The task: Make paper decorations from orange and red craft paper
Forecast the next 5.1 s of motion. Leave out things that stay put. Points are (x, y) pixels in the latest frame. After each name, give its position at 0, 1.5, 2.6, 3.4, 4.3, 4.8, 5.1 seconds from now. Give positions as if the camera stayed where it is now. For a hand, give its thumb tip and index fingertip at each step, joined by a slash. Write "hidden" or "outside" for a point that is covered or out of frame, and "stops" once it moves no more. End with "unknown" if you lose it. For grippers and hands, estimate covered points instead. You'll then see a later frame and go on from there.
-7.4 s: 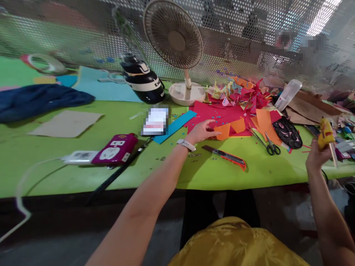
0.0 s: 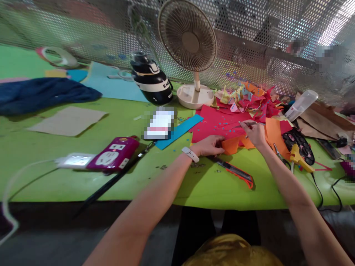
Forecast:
metal tweezers: (244, 126) (244, 126) (245, 126) (253, 122) (245, 138) stops
tiny blue paper dot: hidden hidden hidden (233, 124) (226, 143) stops
right hand: (240, 122)/(239, 126) (241, 122)/(240, 127) (242, 121)/(242, 126) (255, 116)/(252, 119) (244, 133)/(242, 136) (242, 135)/(241, 136) (241, 135)/(240, 137)

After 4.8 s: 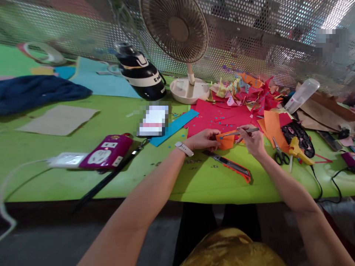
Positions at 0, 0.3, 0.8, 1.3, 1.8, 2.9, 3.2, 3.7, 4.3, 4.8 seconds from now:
metal tweezers: (241, 132) (240, 132) (240, 133) (242, 131) (242, 131) (247, 129) (252, 126) (246, 130) (242, 133) (242, 133)
left hand: (224, 147)/(223, 142) (223, 146)/(222, 142) (224, 144)/(221, 142) (225, 142)/(219, 142) (225, 142)/(221, 142) (225, 143)/(219, 143) (224, 140)/(217, 141) (223, 139)/(218, 142) stops
right hand: (237, 129)/(238, 130) (237, 129)/(237, 131) (237, 130)/(237, 131) (240, 127)/(240, 130) (239, 128)/(239, 130) (245, 124)/(244, 127) (253, 120)/(252, 124) (246, 124)/(245, 129) (240, 128)/(240, 130) (241, 128)/(240, 130)

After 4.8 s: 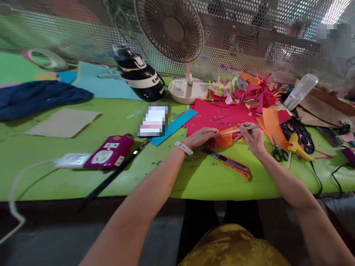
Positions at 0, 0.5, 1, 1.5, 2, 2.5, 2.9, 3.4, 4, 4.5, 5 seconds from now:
yellow hot glue gun: (297, 146) (297, 146) (297, 146) (297, 146) (297, 146) (297, 146) (297, 146) (297, 146) (297, 146) (295, 145) (304, 145)
metal tweezers: (240, 130) (239, 130) (239, 131) (238, 131) (242, 128) (257, 120) hidden hidden hidden (259, 139) (259, 139)
tiny blue paper dot: (220, 135) (220, 136) (220, 135) (219, 135) (221, 139) (222, 142) (223, 144) (222, 145) (218, 145) stops
left hand: (220, 135)/(217, 139) (220, 135)/(216, 138) (219, 135)/(215, 139) (221, 136)/(216, 139) (222, 136)/(217, 139) (225, 139)/(216, 141) (225, 147)/(222, 141) (225, 146)/(220, 142) (223, 146)/(222, 140) (219, 137)/(224, 131) (217, 126)/(218, 130)
right hand: (238, 125)/(238, 128) (237, 126)/(237, 127) (237, 126)/(237, 128) (236, 126)/(236, 129) (241, 123)/(241, 126) (250, 118)/(248, 117) (260, 136)/(250, 129) (229, 135)/(231, 120) (245, 129)/(245, 118) (299, 155)/(299, 143) (305, 153)/(306, 144)

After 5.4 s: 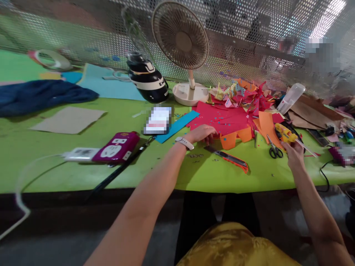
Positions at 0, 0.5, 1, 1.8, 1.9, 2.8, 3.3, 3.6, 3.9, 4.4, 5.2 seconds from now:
yellow hot glue gun: (285, 133) (255, 119) (250, 122) (243, 133) (243, 133) (241, 134) (241, 134) (242, 134) (242, 135) (242, 134) (275, 132)
folded orange paper cutout: (236, 137) (238, 137) (235, 136) (235, 127) stops
tiny blue paper dot: (225, 139) (227, 135) (229, 131) (226, 122) stops
left hand: (219, 134)/(215, 139) (227, 149)/(225, 149) (230, 142)/(224, 143) (224, 131)/(220, 133) (225, 131)/(220, 133) (225, 130)/(222, 134) (226, 130)/(222, 134) (225, 131)/(222, 134) (225, 131)/(222, 134) (226, 131)/(222, 134) (225, 130)/(221, 130)
right hand: (282, 141)/(285, 139) (250, 125)/(254, 124) (245, 127)/(245, 126) (238, 140)/(239, 139) (238, 138)/(240, 139) (236, 139)/(243, 141) (237, 138)/(243, 141) (237, 138)/(243, 141) (237, 138)/(243, 141) (237, 139)/(244, 140) (274, 138)/(273, 129)

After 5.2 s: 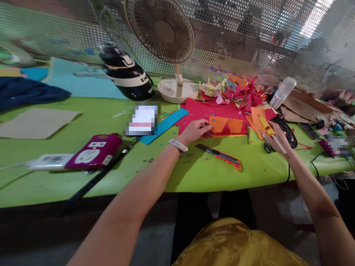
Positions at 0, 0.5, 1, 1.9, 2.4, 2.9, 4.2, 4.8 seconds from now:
yellow hot glue gun: (267, 127) (281, 139) stops
metal tweezers: (248, 134) (248, 134) (248, 134) (255, 111) (228, 105) stops
tiny blue paper dot: (214, 120) (213, 120) (214, 121) (218, 125) (217, 126) stops
left hand: (216, 127)/(212, 128) (216, 128)/(211, 129) (216, 129)/(212, 129) (220, 133)/(214, 134) stops
right hand: (266, 134)/(265, 124) (286, 146)/(283, 135) (248, 139)/(245, 129) (251, 109)/(253, 115) (227, 101)/(227, 107) (223, 101)/(225, 106) (223, 103)/(225, 108) (225, 105)/(226, 107)

